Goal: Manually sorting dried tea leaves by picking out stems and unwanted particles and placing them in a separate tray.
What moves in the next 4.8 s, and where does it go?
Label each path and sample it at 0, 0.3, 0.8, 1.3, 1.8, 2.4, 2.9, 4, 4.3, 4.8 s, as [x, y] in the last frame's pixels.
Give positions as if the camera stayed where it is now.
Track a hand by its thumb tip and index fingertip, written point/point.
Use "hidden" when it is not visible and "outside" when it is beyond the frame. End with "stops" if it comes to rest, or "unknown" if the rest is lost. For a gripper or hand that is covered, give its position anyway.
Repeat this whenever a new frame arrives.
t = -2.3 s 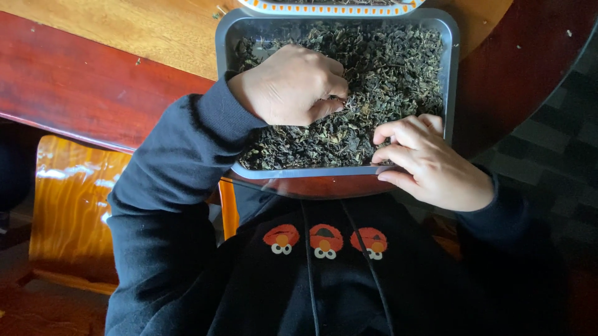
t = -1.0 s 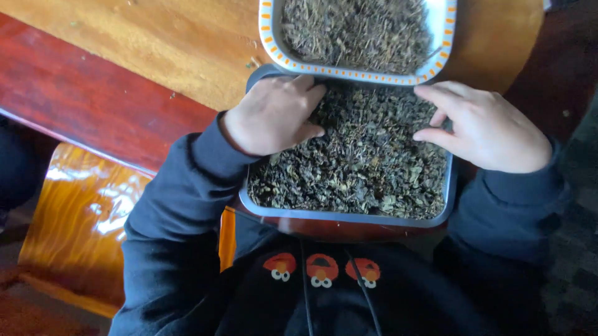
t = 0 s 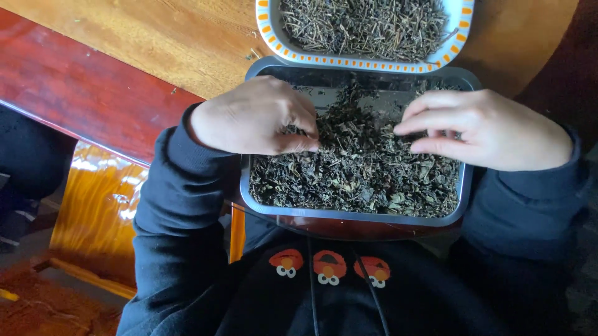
left hand: [317, 148]/[320, 144] [335, 125]/[340, 127] [337, 136]/[340, 130] [341, 170]/[344, 151] [343, 134]/[339, 135] [345, 161]/[337, 159] [344, 133]/[344, 138] [335, 108]/[344, 105] stops
right hand: [416, 152]/[397, 133] [379, 129]/[374, 120] [372, 126]/[372, 124] [383, 127]/[387, 122] [415, 68]/[423, 58] [390, 149]/[386, 140] [375, 172]/[374, 164] [349, 158]/[350, 158] [365, 136]/[373, 133] [368, 152]/[365, 144]

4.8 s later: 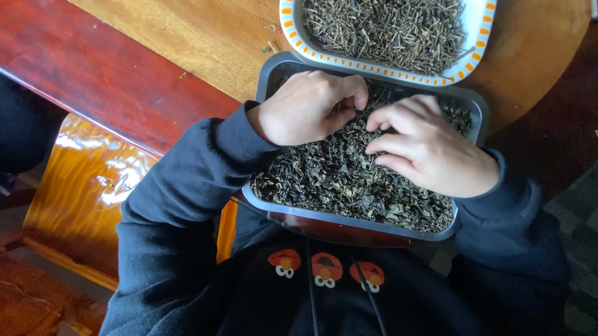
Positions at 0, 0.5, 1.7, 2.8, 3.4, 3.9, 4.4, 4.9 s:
left hand: [348, 111]/[358, 107] [346, 111]/[357, 108] [344, 111]/[356, 109] [343, 112]/[356, 109] [342, 112]/[353, 111] [339, 113]/[351, 112] [341, 114]/[352, 113] [357, 121]/[369, 123]
right hand: [375, 158]/[374, 149] [370, 166]/[371, 160] [366, 171]/[368, 163] [402, 157]/[400, 150] [402, 144]/[406, 144] [418, 168]/[420, 158] [407, 157]/[417, 158] [401, 139]/[400, 144]

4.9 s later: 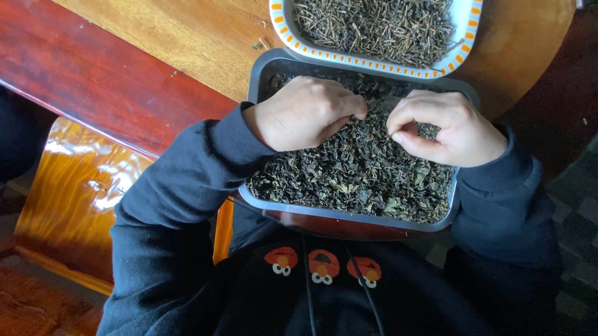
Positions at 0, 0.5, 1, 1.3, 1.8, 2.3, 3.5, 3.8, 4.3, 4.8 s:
left hand: [349, 116]/[361, 117] [333, 112]/[350, 127] [350, 119]/[344, 124] [353, 97]/[351, 99] [357, 39]/[352, 44] [395, 234]/[378, 223] [362, 245]/[354, 235] [345, 256]/[341, 246] [331, 133]/[340, 132] [338, 121]/[339, 126]
right hand: [392, 132]/[392, 137] [463, 37]/[463, 11] [402, 133]/[384, 119] [384, 101]/[374, 85] [383, 97]/[385, 98] [386, 110]/[388, 94] [379, 110]/[362, 105] [398, 92]/[396, 110] [394, 110]/[382, 112] [377, 132]/[376, 129]

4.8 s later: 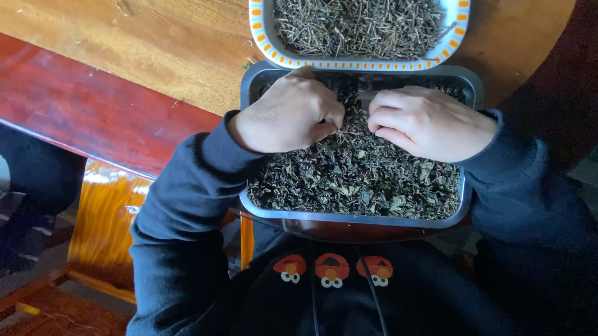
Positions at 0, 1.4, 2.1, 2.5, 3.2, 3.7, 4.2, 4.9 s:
pile of dried tea leaves: [355, 161] [355, 160] [352, 170] [345, 168] stops
left hand: [335, 126]/[337, 131] [313, 103]/[282, 104] [319, 163]/[325, 164] [319, 116]/[318, 117] [335, 115]/[335, 113] [335, 117]/[338, 122] [338, 129]/[337, 133] [325, 147]/[325, 147]
right hand: [377, 132]/[375, 128] [371, 161]/[351, 100] [392, 176]/[370, 156] [391, 151]/[400, 146] [379, 120]/[371, 112] [370, 130]/[361, 116] [355, 142]/[358, 142] [399, 84]/[393, 70]

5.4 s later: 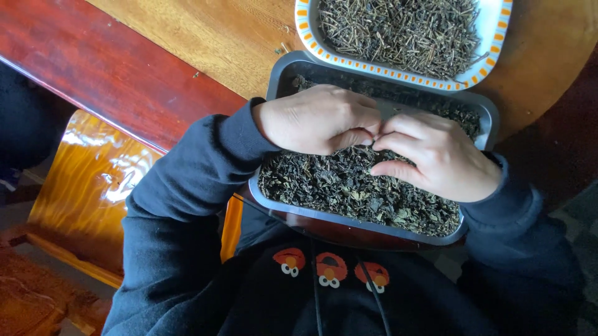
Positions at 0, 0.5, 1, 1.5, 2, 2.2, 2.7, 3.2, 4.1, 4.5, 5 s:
left hand: [370, 140]/[367, 139] [370, 152]/[362, 143] [348, 144]/[349, 143] [347, 111]/[343, 115] [348, 107]/[342, 106] [344, 101]/[343, 102] [342, 101]/[339, 102] [341, 102]/[340, 104] [355, 113]/[356, 113] [353, 117]/[359, 119] [348, 88]/[349, 89]
right hand: [372, 171]/[378, 148] [374, 149]/[380, 150] [424, 99]/[425, 71] [385, 133]/[358, 117] [388, 124]/[382, 115] [388, 131]/[385, 122] [390, 133]/[395, 129] [406, 115]/[408, 116] [430, 90]/[423, 83] [408, 110]/[402, 102] [355, 125]/[353, 117]

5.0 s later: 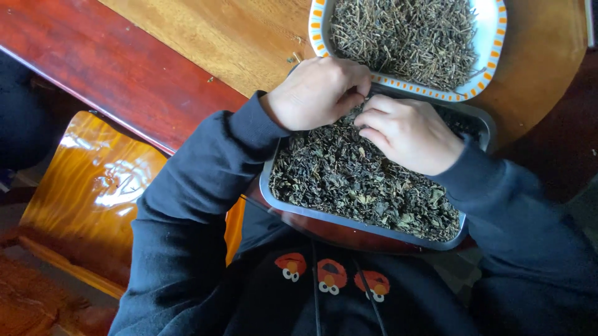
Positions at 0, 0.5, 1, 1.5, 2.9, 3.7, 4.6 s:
left hand: [356, 95]/[357, 97] [357, 90]/[356, 92] [358, 95]/[355, 91] [382, 56]/[390, 50] [360, 89]/[360, 82] [366, 85]/[376, 74] [371, 74]/[376, 72]
right hand: [361, 131]/[359, 123] [347, 129]/[355, 123] [349, 132]/[354, 129] [442, 73]/[438, 60] [381, 121]/[377, 122] [362, 125]/[359, 120] [418, 105]/[410, 109]

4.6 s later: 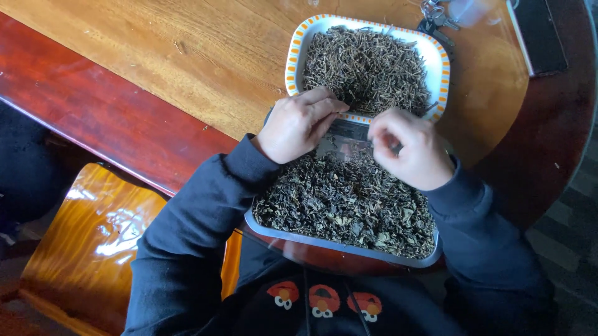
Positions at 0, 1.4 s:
left hand: [336, 114]/[340, 112] [340, 180]/[345, 167]
right hand: [381, 137]/[374, 140] [361, 178]/[354, 167]

